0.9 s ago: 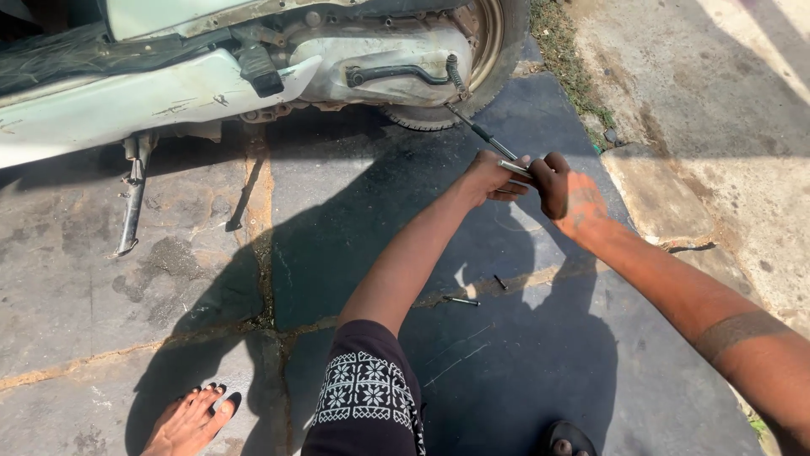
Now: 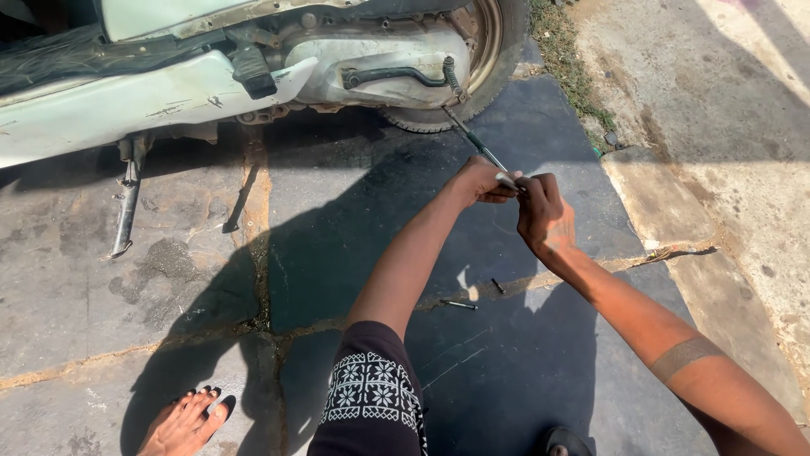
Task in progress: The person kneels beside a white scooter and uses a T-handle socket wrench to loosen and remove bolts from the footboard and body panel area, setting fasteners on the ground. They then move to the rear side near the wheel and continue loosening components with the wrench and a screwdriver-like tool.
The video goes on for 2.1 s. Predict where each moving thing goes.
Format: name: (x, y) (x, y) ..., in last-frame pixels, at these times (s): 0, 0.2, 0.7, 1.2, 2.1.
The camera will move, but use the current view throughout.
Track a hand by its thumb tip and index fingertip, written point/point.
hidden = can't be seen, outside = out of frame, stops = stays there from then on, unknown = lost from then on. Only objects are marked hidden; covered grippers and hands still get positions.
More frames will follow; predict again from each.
right hand: (522, 199)/(524, 181) (521, 222)/(515, 212) (524, 192)/(521, 197) (523, 196)/(513, 219) (523, 196)/(538, 188)

